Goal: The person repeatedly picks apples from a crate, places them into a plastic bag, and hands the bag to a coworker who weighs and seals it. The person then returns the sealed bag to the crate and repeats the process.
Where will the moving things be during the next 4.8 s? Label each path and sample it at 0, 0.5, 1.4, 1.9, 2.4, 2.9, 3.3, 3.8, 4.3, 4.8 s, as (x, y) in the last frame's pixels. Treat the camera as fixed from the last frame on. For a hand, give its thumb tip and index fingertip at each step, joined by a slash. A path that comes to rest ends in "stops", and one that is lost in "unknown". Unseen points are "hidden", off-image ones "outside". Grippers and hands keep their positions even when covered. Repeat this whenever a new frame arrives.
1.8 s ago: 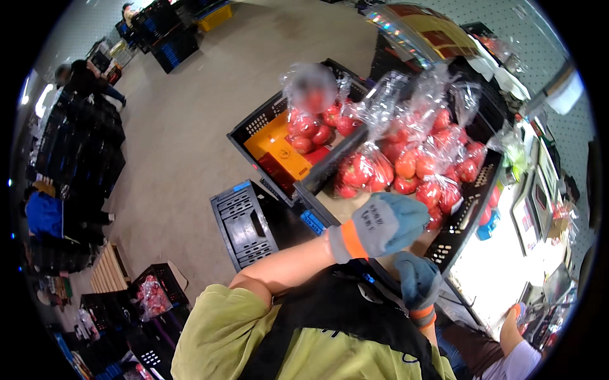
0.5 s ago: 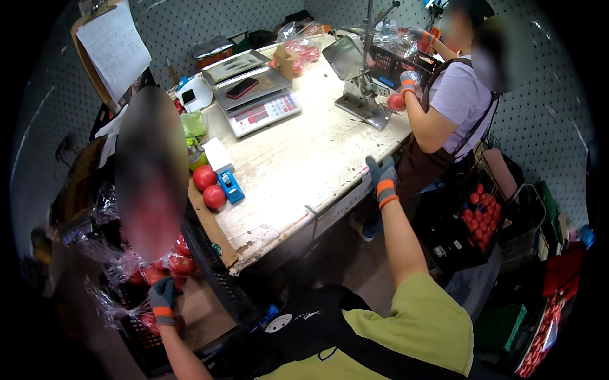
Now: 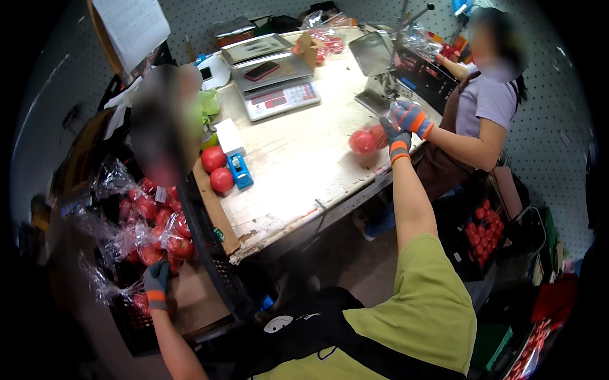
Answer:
clear bag of red fruit: (367, 141) (325, 147) (76, 350) (134, 304) (159, 288) (153, 303) stops
right hand: (382, 120)/(401, 118) (329, 127)/(335, 128) (58, 314)/(53, 304) (173, 327)/(169, 319) (209, 323)/(207, 321) (204, 331)/(199, 327) (222, 319)/(222, 311) (284, 285)/(281, 280) (320, 235)/(324, 226) (327, 232)/(335, 219)

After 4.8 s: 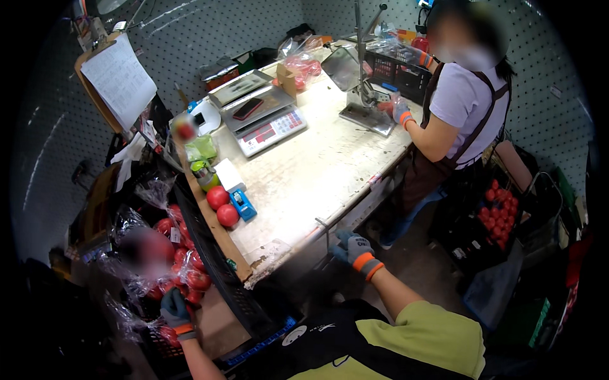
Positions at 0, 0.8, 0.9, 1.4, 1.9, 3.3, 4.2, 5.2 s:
clear bag of red fruit: (386, 108) (386, 108) (386, 108) (294, 181) (290, 192) outside (183, 363) (155, 369)
left hand: (175, 293)/(175, 290) (178, 292)/(177, 290) (178, 291)/(178, 289) (180, 294)/(178, 291) (178, 293)/(177, 291) (108, 355)/(100, 347) (156, 364)/(160, 366) (171, 336)/(159, 321)
right hand: (332, 247)/(339, 233) (354, 175)/(383, 161) (349, 166)/(374, 154) (299, 155)/(302, 148) (284, 165)/(287, 159) (160, 344)/(151, 338) (236, 341)/(232, 338) (219, 332)/(212, 328)

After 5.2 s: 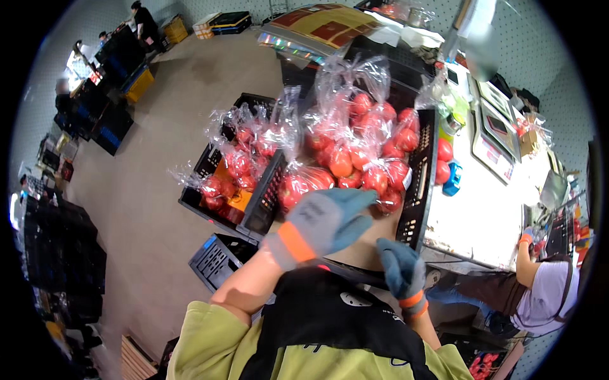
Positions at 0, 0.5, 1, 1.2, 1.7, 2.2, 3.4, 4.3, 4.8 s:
clear bag of red fruit: hidden (554, 252) (554, 252) (554, 252) (543, 256) (511, 221) (502, 239) (515, 250) (510, 255)
left hand: (362, 221)/(369, 196) (433, 241)/(441, 233) (425, 238)/(433, 234) (425, 237)/(432, 232) (422, 235)/(430, 229) (431, 238)/(438, 231) (517, 180)/(514, 168) (527, 213)/(531, 202) (564, 197)/(569, 184)
right hand: (390, 257)/(386, 246) (449, 267)/(452, 256) (489, 261)/(497, 264) (510, 260)/(512, 269) (536, 253)/(537, 265) (511, 209)/(515, 209) (507, 207)/(501, 203) (489, 198)/(497, 186) (499, 217)/(493, 215)

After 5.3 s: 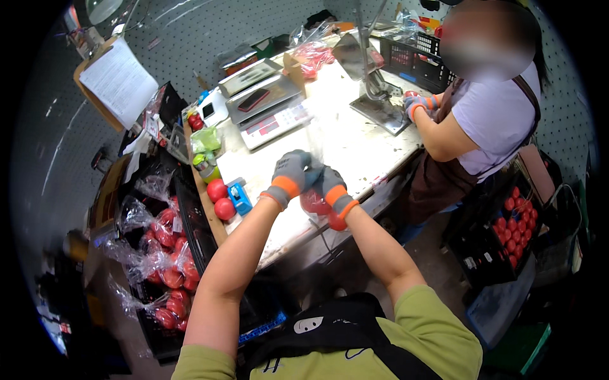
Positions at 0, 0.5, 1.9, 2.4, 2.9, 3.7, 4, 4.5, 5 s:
clear bag of red fruit: (318, 203) (319, 209) (326, 210) (341, 167) (332, 173) (315, 162) (315, 164) (345, 150) (375, 128)
left hand: (320, 169)/(310, 164) (316, 184)/(302, 183) (309, 183)/(307, 174) (316, 144)/(321, 150) (321, 152)/(329, 155) (305, 175)/(310, 171) (321, 187)/(320, 193) (353, 159)/(359, 156) (367, 133)/(375, 137)
right hand: (314, 165)/(306, 165) (308, 186)/(313, 182) (308, 188)/(314, 183) (323, 149)/(333, 133) (321, 151)/(325, 148) (311, 170)/(314, 147) (311, 177)/(311, 169) (347, 150)/(347, 144) (368, 135)/(368, 130)

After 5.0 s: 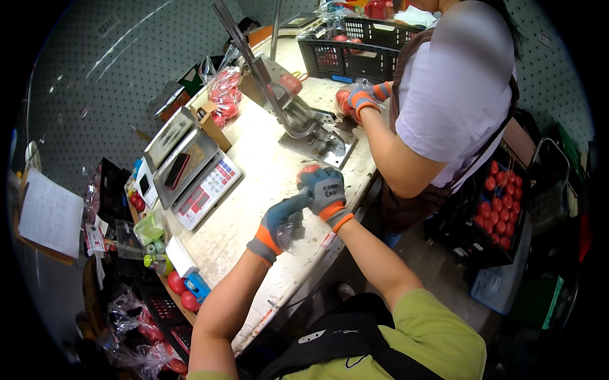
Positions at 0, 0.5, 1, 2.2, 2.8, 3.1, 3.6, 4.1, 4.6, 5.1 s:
clear bag of red fruit: (309, 182) (306, 204) (305, 206) (304, 205) (301, 202) (301, 200) (303, 201) (304, 202) (297, 205) (299, 203)
left hand: (297, 201)/(309, 200) (271, 236)/(286, 235) (288, 239)/(300, 235) (282, 248)/(291, 239) (281, 244)/(293, 239) (284, 238)/(294, 235) (279, 239)/(293, 238) (281, 242)/(292, 237) (278, 249)/(288, 241) (281, 239)/(294, 246)
right hand: (304, 188)/(303, 181) (323, 160)/(324, 148) (329, 147)/(339, 149) (325, 144)/(332, 154) (338, 199)/(343, 188) (337, 201)/(336, 194) (336, 202)/(335, 194) (336, 173)/(336, 165) (304, 202)/(306, 183) (291, 233)/(285, 225)

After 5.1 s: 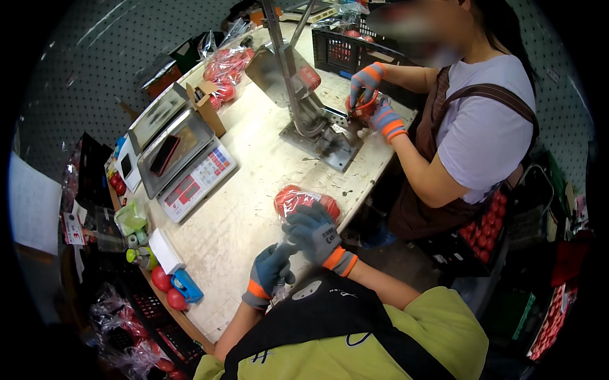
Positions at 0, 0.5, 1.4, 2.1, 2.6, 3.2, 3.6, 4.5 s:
clear bag of red fruit: (304, 207) (303, 206) (294, 203) (342, 178) (347, 159) (304, 227) (274, 238) (271, 225)
left hand: (285, 246)/(296, 251) (288, 248)/(297, 253) (299, 225)/(307, 229) (337, 172)/(339, 171) (361, 145)/(370, 141) (299, 210)/(309, 211) (272, 240)/(276, 222) (274, 249)/(277, 229)
right hand: (293, 237)/(288, 229) (292, 237)/(290, 229) (294, 215)/(296, 210) (344, 156)/(341, 152) (352, 144)/(351, 145) (291, 213)/(289, 204) (270, 226)/(269, 216) (277, 224)/(275, 222)

